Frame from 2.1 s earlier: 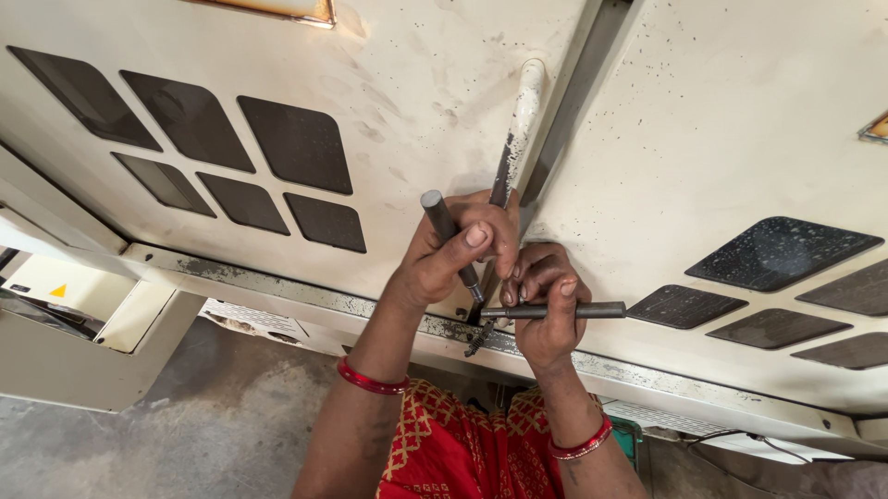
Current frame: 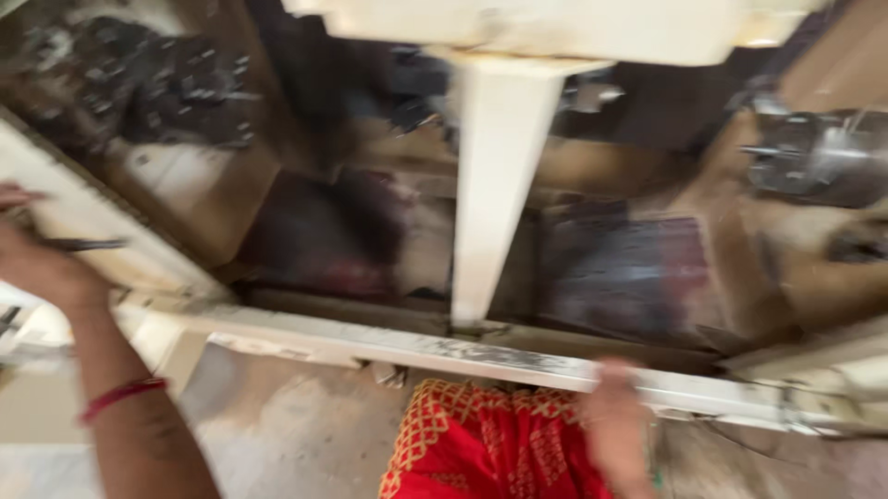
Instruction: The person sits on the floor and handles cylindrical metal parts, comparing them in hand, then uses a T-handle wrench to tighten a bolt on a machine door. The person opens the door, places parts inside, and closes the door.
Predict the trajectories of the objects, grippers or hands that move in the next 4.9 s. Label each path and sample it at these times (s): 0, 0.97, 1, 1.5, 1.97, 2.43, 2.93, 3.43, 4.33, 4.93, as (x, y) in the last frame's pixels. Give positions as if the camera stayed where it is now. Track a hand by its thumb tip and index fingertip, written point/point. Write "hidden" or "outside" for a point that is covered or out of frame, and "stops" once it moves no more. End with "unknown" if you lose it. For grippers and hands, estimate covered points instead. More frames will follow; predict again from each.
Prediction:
cream sliding machine door with windows and long handle: (90, 222) outside stops
dark steel rod: (69, 244) (248, 269) (253, 270) (322, 280) (316, 284) (313, 278) (323, 274) (325, 273) (316, 273) (621, 417)
dark steel rod: hidden (439, 335) (438, 334) (365, 197) (300, 75) (306, 71) hidden hidden (283, 65) hidden
shiny machined steel rod: hidden (296, 66) (303, 77) (330, 270) (323, 268) (318, 259) (327, 252) (328, 249) (319, 254) (627, 392)
left hand: outside/(12, 229) (310, 85)/(308, 88) (320, 96)/(320, 99) (324, 291)/(328, 262) (320, 289)/(316, 258) (315, 281)/(312, 253) (327, 277)/(318, 248) (328, 276)/(317, 241) (322, 267)/(312, 251) (654, 427)/(627, 380)
right hand: (593, 380)/(593, 365) (439, 331)/(438, 324) (438, 330)/(437, 323) (373, 245)/(395, 214) (308, 78)/(342, 68) (327, 72)/(341, 65) (285, 51)/(316, 44) (266, 66)/(296, 63) (285, 89)/(339, 78) (620, 412)/(616, 387)

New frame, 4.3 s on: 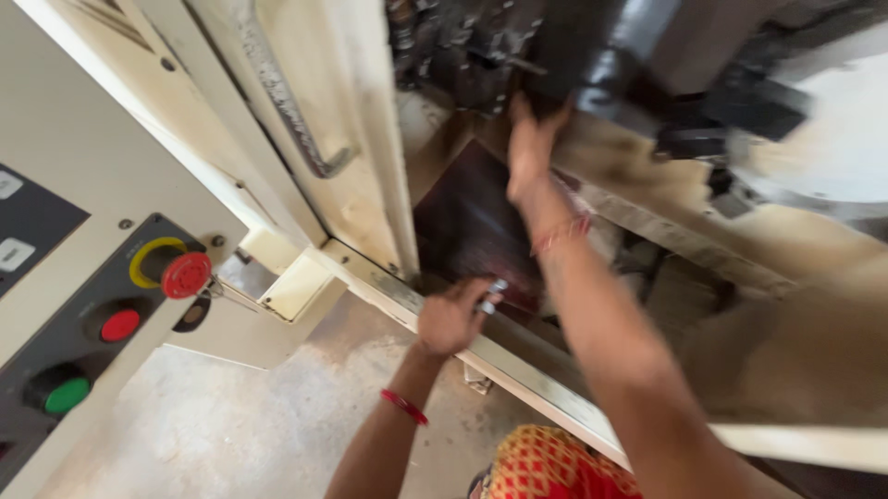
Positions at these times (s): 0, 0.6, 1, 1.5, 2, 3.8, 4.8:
dark steel rod: (487, 306) outside outside outside outside hidden outside
shiny machined steel rod: (497, 287) outside outside outside outside outside outside
left hand: (495, 301)/(490, 281) outside outside outside outside outside outside
right hand: (520, 94)/(574, 93) outside outside outside outside outside outside

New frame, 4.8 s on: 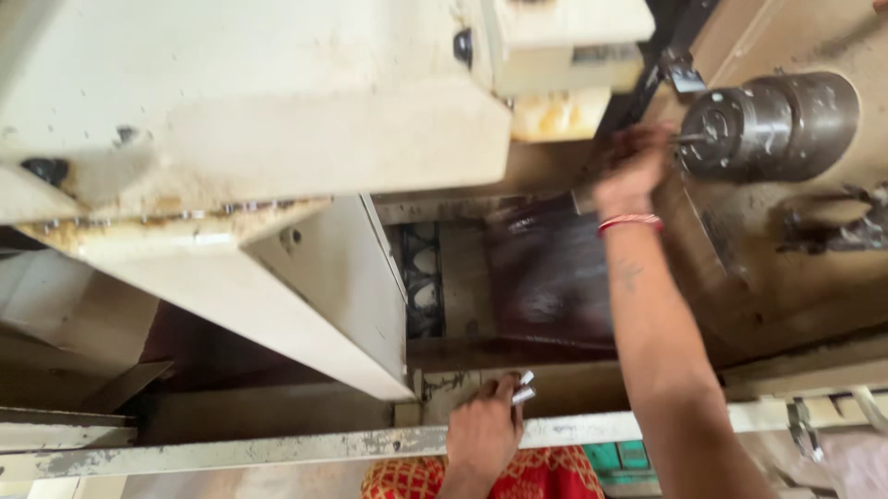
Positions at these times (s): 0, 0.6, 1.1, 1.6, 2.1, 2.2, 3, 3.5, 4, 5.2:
cream sliding machine door with windows and long handle: (55, 434) (55, 434) (55, 434) (55, 434) (55, 434) (55, 434) (55, 434) (55, 434) outside (149, 358)
cream sliding machine door with speckled windows: (819, 377) (819, 377) (819, 377) (881, 370) (811, 342) (751, 317) (457, 339) (482, 322) (526, 304) (632, 309)
shiny machined steel rod: (522, 396) (522, 396) (523, 394) (524, 390) (512, 379) (492, 388) outside outside outside (296, 453)
shiny machined steel rod: (524, 380) (520, 375) (523, 376) (526, 382) (510, 376) (489, 386) hidden hidden outside (299, 487)
left hand: (516, 403)/(509, 382) (514, 401)/(510, 377) (515, 404)/(510, 381) (517, 396)/(513, 375) (511, 383)/(508, 366) (495, 382)/(490, 367) outside outside outside (329, 463)/(353, 408)
right hand: (661, 121)/(642, 131) (535, 99)/(519, 95) (535, 147)/(539, 134) outside (813, 383)/(806, 380) (719, 372)/(718, 371) (453, 370)/(462, 362) (447, 351)/(459, 336) (433, 361)/(449, 342) (404, 376)/(434, 354)

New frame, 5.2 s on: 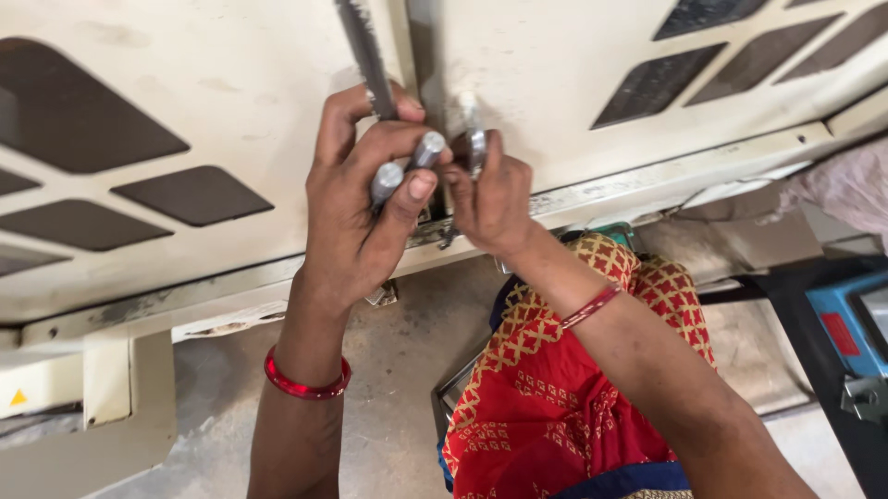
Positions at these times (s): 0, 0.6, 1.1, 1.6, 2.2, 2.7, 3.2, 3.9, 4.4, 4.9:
cream sliding machine door with windows and long handle: (194, 125) (303, 132) hidden hidden hidden hidden hidden hidden hidden hidden
cream sliding machine door with speckled windows: (652, 83) (523, 55) stops
shiny machined steel rod: (384, 187) (446, 274) (697, 234) (634, 269) (645, 289) (650, 295) (645, 290) (599, 285) (590, 286) (589, 283)
shiny machined steel rod: (425, 152) (453, 261) (707, 231) (641, 267) (656, 287) (671, 292) (702, 295) outside outside outside
left hand: (427, 176)/(429, 147) (432, 230)/(441, 227) (598, 272)/(596, 260) (632, 269)/(643, 273) (643, 276)/(654, 276) (658, 288)/(664, 284) (645, 282)/(654, 280) (598, 266)/(611, 270) (590, 267)/(603, 271) (589, 265)/(601, 268)
right hand: (448, 166)/(480, 127) (482, 266)/(479, 246) (688, 274)/(688, 269) (651, 291)/(632, 289) (702, 307)/(708, 288) (670, 318)/(670, 289) (702, 317)/(701, 293) outside (853, 319)/(872, 318) (851, 325)/(860, 328)

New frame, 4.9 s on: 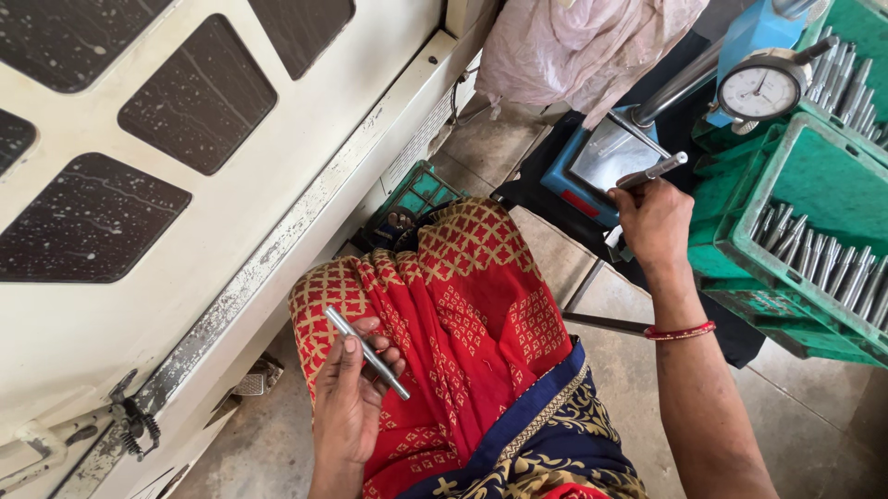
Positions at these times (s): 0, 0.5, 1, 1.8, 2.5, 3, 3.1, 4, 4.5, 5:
shiny machined steel rod: (366, 353) (366, 351) (365, 352) (367, 353) (367, 353) (373, 350) (378, 347) (494, 291) (642, 169) (645, 176)
shiny machined steel rod: (648, 173) (648, 168) (655, 151) (660, 141) (658, 139) (712, 187) (713, 192) (425, 352) (397, 357) (396, 359)
left hand: (349, 341)/(371, 325) (348, 339)/(370, 323) (347, 341)/(369, 324) (349, 341)/(370, 324) (349, 341)/(370, 325) (357, 337)/(379, 321) (363, 336)/(385, 321) (424, 329)/(439, 311) (386, 332)/(400, 317) (385, 332)/(398, 318)
right hand: (613, 190)/(622, 187) (615, 185)/(623, 183) (621, 171)/(632, 170) (624, 162)/(635, 162) (619, 162)/(640, 159) (687, 176)/(671, 175) (699, 178)/(678, 179) (494, 316)/(483, 300) (620, 179)/(627, 173) (614, 190)/(621, 185)

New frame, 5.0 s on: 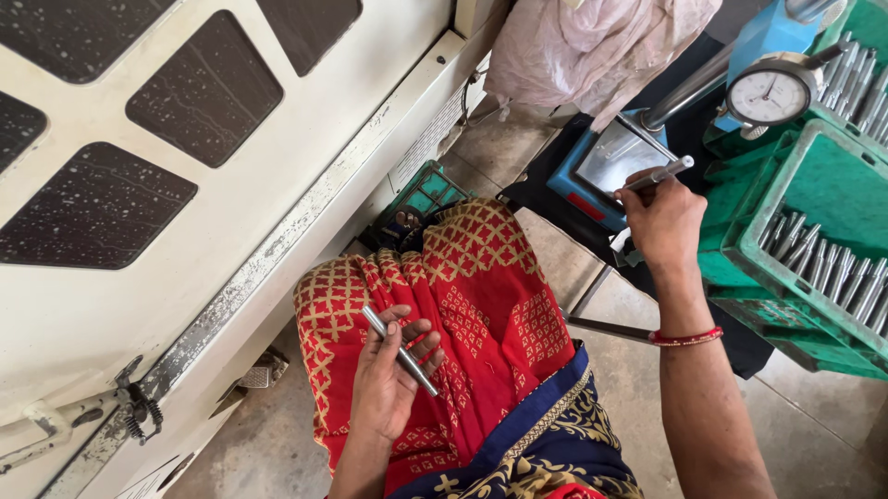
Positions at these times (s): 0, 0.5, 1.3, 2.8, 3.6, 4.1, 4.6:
shiny machined steel rod: (653, 177) (659, 167) (669, 151) (656, 167) (665, 162) (668, 154) (670, 153)
right hand: (622, 191)/(630, 186) (630, 181)/(638, 174) (636, 168)/(645, 163) (625, 185)/(631, 178) (632, 180)/(640, 176) (635, 174)/(642, 169) (636, 174)/(642, 168)

